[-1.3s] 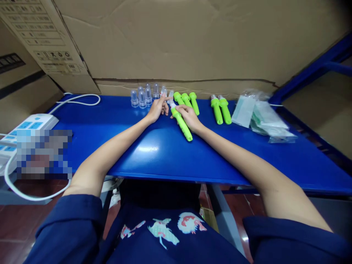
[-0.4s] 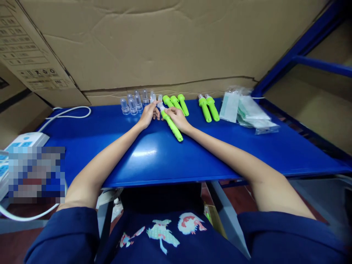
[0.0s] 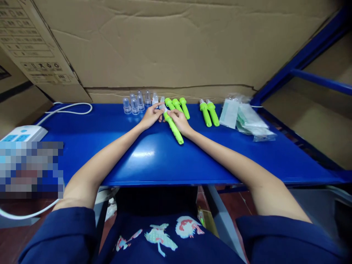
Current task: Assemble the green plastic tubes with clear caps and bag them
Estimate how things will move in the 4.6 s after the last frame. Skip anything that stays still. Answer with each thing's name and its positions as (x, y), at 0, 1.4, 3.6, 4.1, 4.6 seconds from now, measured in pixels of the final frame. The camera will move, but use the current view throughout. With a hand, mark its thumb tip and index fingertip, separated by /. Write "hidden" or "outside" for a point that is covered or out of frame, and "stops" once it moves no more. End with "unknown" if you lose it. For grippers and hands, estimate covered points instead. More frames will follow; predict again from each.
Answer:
green plastic tube with white tip: (173, 127) (199, 115) stops
right hand: (166, 109)/(168, 115) (193, 102)/(196, 102) unknown

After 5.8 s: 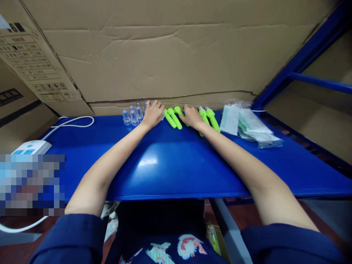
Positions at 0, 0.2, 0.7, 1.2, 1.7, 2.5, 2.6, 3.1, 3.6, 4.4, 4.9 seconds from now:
green plastic tube: (180, 113) (180, 107) (168, 114) (166, 116) (166, 116) (166, 116) (166, 116) (165, 117) (166, 118) (160, 125) (162, 130)
small white cap insert: (161, 110) (161, 109) (152, 109) (149, 112) (148, 113) (148, 114) (148, 115) (146, 114) (149, 115) (151, 112) (152, 110)
left hand: (163, 113)/(164, 110) (163, 110)/(162, 107) (150, 106)/(151, 106) (155, 111)/(148, 110) (155, 111)/(147, 110) (158, 113)/(149, 111) (157, 113)/(149, 111) (155, 112)/(145, 109) (158, 113)/(150, 111) unknown
right hand: (181, 114)/(184, 109) (182, 109)/(185, 103) (172, 118)/(170, 111) (171, 119)/(167, 113) (171, 120)/(167, 113) (170, 120)/(168, 114) (170, 121)/(167, 114) (169, 122)/(167, 115) (169, 122)/(167, 116) (159, 127)/(157, 116) (158, 130)/(156, 113)

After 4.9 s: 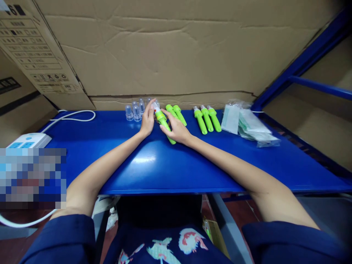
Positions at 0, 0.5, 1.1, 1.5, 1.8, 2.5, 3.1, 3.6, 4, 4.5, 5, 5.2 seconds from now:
green plastic tube: (166, 127) (167, 129) (187, 120) (184, 121) (186, 121) (194, 121) stops
small white cap insert: (156, 106) (157, 108) (190, 105) (181, 108) (183, 108) (188, 107) stops
small white cap insert: hidden hidden (157, 110) (157, 110) (157, 110) hidden hidden hidden (165, 112) (166, 113) stops
left hand: (153, 106)/(156, 100) (152, 105)/(158, 101) (151, 104)/(157, 106) (152, 104)/(158, 108) (153, 104)/(159, 108) (158, 110)/(159, 110) (162, 114)/(166, 101) (160, 114)/(162, 107) (161, 115)/(162, 114) (164, 114)/(167, 108) (166, 118)/(168, 113) (165, 120)/(164, 118)
right hand: (161, 126)/(159, 109) (162, 126)/(158, 110) (190, 108)/(186, 106) (183, 114)/(184, 112) (184, 115)/(182, 108) (189, 116)/(189, 110) (179, 116)/(175, 112) (178, 115)/(178, 119) (178, 116)/(178, 118) (179, 114)/(179, 116) (178, 116)/(177, 116) (178, 117)/(178, 116)

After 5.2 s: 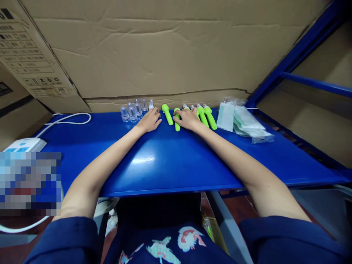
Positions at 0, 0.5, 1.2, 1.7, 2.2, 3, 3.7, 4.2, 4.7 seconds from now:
green plastic tube: (177, 120) (176, 110) (167, 113) (166, 116) (166, 116) (166, 117) (165, 118) (164, 119) (162, 121)
small white cap insert: (161, 115) (158, 119) (152, 114) (152, 118) (152, 118) (152, 119) stops
left hand: (161, 120)/(161, 118) (154, 124)/(160, 116) (153, 115)/(154, 111) (157, 118)/(157, 116) (157, 118)/(157, 114) (157, 118)/(158, 116) (157, 118)/(158, 117) (158, 118)/(159, 117) (160, 123)/(161, 118)
right hand: (174, 117)/(174, 115) (176, 113)/(176, 102) (175, 117)/(167, 110) (172, 119)/(164, 114) (173, 119)/(163, 113) (172, 119)/(162, 114) (172, 119)/(162, 114) (171, 120)/(161, 116) (164, 124)/(157, 118)

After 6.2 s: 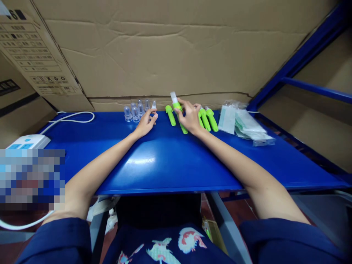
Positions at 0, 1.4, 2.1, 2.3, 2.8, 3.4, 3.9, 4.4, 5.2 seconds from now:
green plastic tube: (171, 115) (171, 115) (171, 115) (171, 115) (171, 115) (171, 115) (174, 113) (176, 127) (170, 122)
small white cap insert: (174, 98) (181, 108) stops
small white cap insert: (154, 106) (154, 106) (154, 106) hidden hidden hidden (159, 109) (161, 120) (157, 123)
left hand: (158, 114)/(158, 111) (158, 114)/(161, 118) (159, 121)/(161, 113) (160, 115)/(164, 102) (162, 111)/(164, 100) (157, 112)/(158, 101) (158, 107)/(159, 106) (158, 120)/(161, 115) (155, 123)/(160, 121)
right hand: (176, 108)/(175, 101) (178, 110)/(180, 115) (165, 122)/(167, 119) (165, 123)/(167, 119) (166, 122)/(167, 121) (167, 122)/(167, 121) (165, 121)/(167, 122) (170, 118)/(172, 118) (167, 122)/(168, 119)

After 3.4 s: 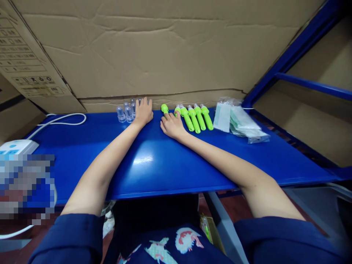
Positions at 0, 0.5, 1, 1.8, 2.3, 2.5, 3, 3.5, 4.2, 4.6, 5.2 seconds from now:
green plastic tube: (166, 111) (166, 113) (170, 127) (164, 122) (162, 119) (161, 115) (160, 121) (160, 120) (160, 121) stops
small white cap insert: hidden (152, 109) (154, 120) (151, 123) (151, 124) (148, 118) (148, 120) (149, 121) (151, 121) (150, 122) (148, 124)
left hand: (151, 111)/(152, 101) (152, 107)/(153, 105) (152, 120)/(155, 114) (149, 123)/(154, 121) (154, 124)/(154, 119) (151, 119)/(151, 113) (154, 122)/(152, 116) (154, 122)/(155, 116) (153, 121)/(156, 114) (155, 122)/(155, 113) (157, 125)/(157, 120)
right hand: (161, 121)/(162, 120) (159, 121)/(162, 121) (165, 117)/(167, 117) (162, 122)/(163, 118) (160, 119)/(158, 113) (162, 117)/(156, 111) (163, 120)/(154, 117) (161, 121)/(156, 115) stops

